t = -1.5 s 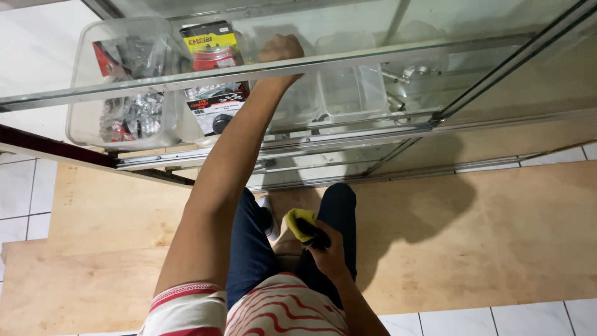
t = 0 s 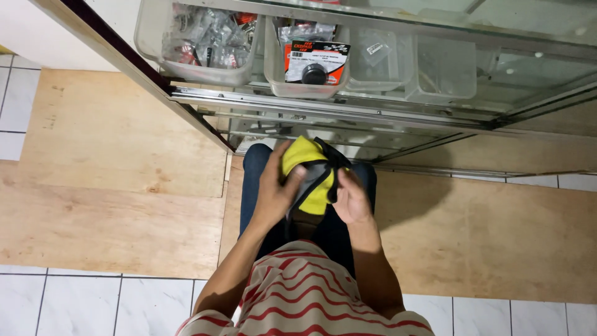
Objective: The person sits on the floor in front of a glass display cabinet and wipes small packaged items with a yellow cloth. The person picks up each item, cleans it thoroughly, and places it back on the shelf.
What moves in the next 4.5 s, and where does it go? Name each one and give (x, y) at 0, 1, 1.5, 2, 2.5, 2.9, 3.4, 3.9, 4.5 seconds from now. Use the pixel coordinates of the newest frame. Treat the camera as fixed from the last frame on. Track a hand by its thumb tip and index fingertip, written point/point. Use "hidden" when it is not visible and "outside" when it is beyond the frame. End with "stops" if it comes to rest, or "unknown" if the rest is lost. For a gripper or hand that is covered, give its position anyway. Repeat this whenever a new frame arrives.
yellow cloth with black trim: (312, 174) (321, 171) (311, 168) (315, 158) (318, 157) (302, 169) (266, 154) (279, 163) (272, 161)
left hand: (298, 163)/(288, 142) (275, 182)/(295, 138) (326, 179)/(282, 144) (315, 189)/(317, 172) (322, 197)/(327, 182) (299, 164)/(275, 138) (255, 146)/(250, 138) (248, 151)/(257, 142) (237, 156)/(241, 142)
right hand: (340, 173)/(327, 159) (350, 164)/(349, 156) (325, 177)/(341, 149) (316, 168)/(339, 153) (326, 157)/(313, 149) (309, 166)/(314, 158) (300, 178)/(317, 167) (318, 162)/(330, 160) (317, 175)/(321, 170)

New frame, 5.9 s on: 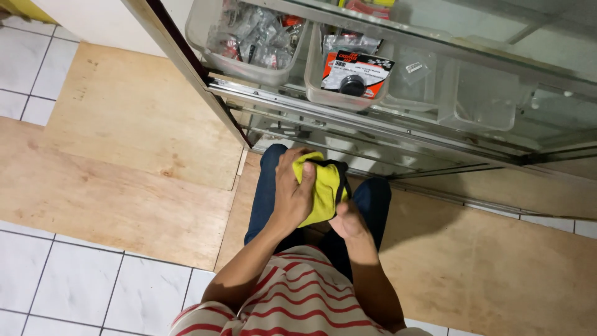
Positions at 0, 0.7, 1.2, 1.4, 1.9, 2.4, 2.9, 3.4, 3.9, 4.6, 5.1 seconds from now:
yellow cloth with black trim: (322, 188) (325, 190) (330, 196) (353, 184) (373, 194) (377, 176) (323, 190) (323, 184) (353, 176) (355, 171) (357, 204)
small clear plastic parts packet: hidden hidden hidden hidden hidden (308, 155) (325, 160) (326, 165) (328, 170) (331, 168) (333, 166)
left hand: (312, 162)/(318, 155) (320, 167)/(316, 162) (327, 166)/(315, 159) (280, 70)/(274, 64) (232, 8)/(234, 3) (294, 141)/(315, 132) (306, 149)/(330, 143) (306, 151)/(330, 142) (325, 150)/(351, 148) (334, 152)/(353, 155) (317, 144)/(345, 138)
right hand: (344, 206)/(322, 177) (345, 200)/(332, 175) (341, 196)/(326, 184) (355, 189)/(356, 171) (377, 197)/(376, 179) (375, 184)/(386, 168) (337, 207)/(330, 183) (328, 195)/(330, 178) (361, 189)/(363, 170) (366, 184)/(368, 166) (363, 216)/(364, 199)

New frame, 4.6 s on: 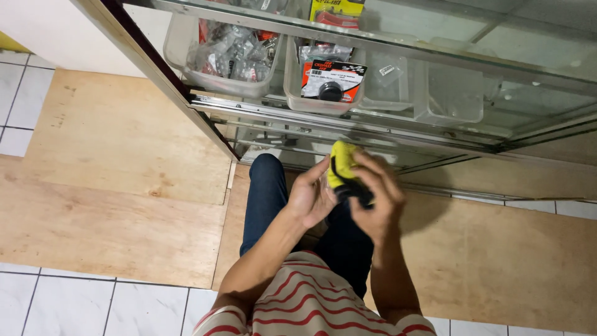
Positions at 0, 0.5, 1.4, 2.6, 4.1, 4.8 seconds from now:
yellow cloth with black trim: (347, 174) (352, 206) (338, 178) (350, 193) (342, 197) (335, 203)
left hand: (325, 157)/(344, 159) (307, 151)/(334, 143) (320, 160)/(338, 157) (308, 157)/(331, 149) (317, 163)/(341, 153) (313, 161)/(339, 150)
right hand: (359, 186)/(359, 168) (359, 217)/(359, 200) (348, 189)/(351, 175) (351, 208)/(358, 185) (356, 201)/(357, 183) (344, 215)/(347, 194)

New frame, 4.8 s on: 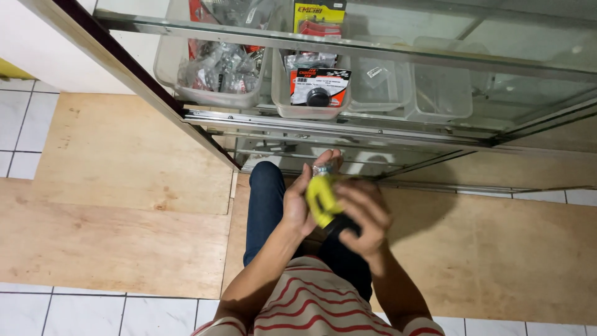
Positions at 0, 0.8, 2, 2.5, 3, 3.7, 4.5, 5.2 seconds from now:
yellow cloth with black trim: (327, 205) (332, 203) (326, 180) (310, 204) (355, 176) (348, 215) (365, 194) (371, 188)
small clear plastic parts packet: (322, 173) (316, 176) (309, 174) (327, 175) (323, 185) (312, 182) (321, 184) (315, 181)
left hand: (305, 164)/(331, 151) (298, 166)/(322, 153) (295, 162)/(318, 146) (307, 167)/(336, 158) (305, 172)/(330, 162) (294, 169)/(320, 158) stops
right hand: (337, 217)/(338, 195) (346, 214)/(344, 194) (335, 185)/(330, 169) (317, 217)/(307, 205) (366, 186)/(368, 164) (358, 233)/(349, 209) (370, 202)/(370, 183) (373, 195)/(376, 178)

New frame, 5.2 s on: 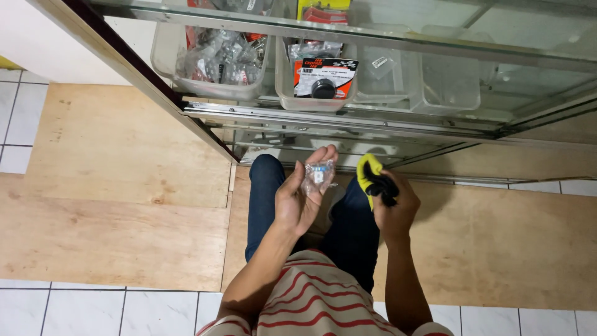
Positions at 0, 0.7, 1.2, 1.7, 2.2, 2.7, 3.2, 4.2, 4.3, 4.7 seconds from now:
yellow cloth with black trim: (375, 181) (343, 181) (312, 206) (358, 166) (328, 177) (350, 207) (335, 213) (308, 199) (317, 188) (361, 184)
small clear plastic parts packet: (318, 175) (319, 178) (328, 173) (319, 176) (309, 173) (323, 179) (327, 184) (301, 164) (298, 163) (310, 166)
left hand: (298, 162)/(326, 150) (302, 165)/(326, 151) (306, 167)/(331, 151) (298, 164)/(322, 149) (296, 161)/(320, 148) (303, 172)/(329, 162) (289, 170)/(319, 154) (296, 169)/(313, 152) (294, 169)/(312, 153) (297, 165)/(320, 151)
right hand: (377, 189)/(380, 171) (352, 192)/(349, 174) (327, 219)/(324, 198) (361, 177)/(365, 159) (334, 186)/(337, 167) (363, 199)/(352, 183) (346, 220)/(353, 190) (316, 214)/(319, 190) (321, 203)/(323, 181) (358, 188)/(375, 172)

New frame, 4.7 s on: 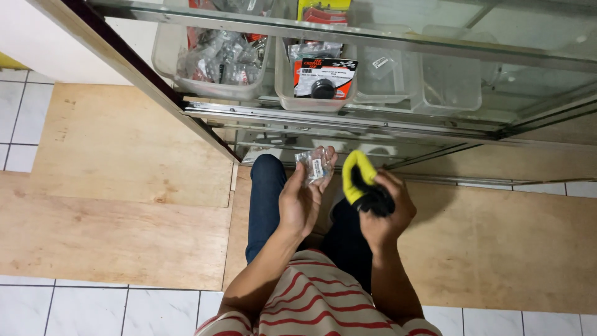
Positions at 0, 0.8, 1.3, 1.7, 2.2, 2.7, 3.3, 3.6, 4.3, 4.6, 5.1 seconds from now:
yellow cloth with black trim: (365, 184) (356, 180) (334, 191) (360, 177) (342, 183) (349, 177) (371, 164) (337, 194) (372, 174) (323, 188) (371, 170)
small clear plastic parts packet: (313, 165) (325, 168) (329, 162) (330, 168) (324, 161) (320, 161) (325, 166) (327, 157) (328, 166) (328, 157) (320, 163)
left hand: (301, 164)/(324, 150) (306, 163)/(328, 149) (314, 168)/(341, 157) (318, 165)/(332, 150) (318, 169)/(337, 155) (316, 164)/(334, 150) (309, 161)/(328, 149) (317, 163)/(335, 147) (313, 161)/(332, 150) (313, 170)/(332, 164) (306, 161)/(326, 149)
right hand: (361, 188)/(379, 173) (359, 191)/(367, 172) (343, 201)/(343, 180) (363, 187)/(370, 168) (351, 189)/(353, 170) (358, 184)/(371, 164) (369, 172)/(380, 155) (354, 206)/(358, 183) (373, 176)/(388, 164) (322, 194)/(325, 184) (374, 177)/(382, 162)

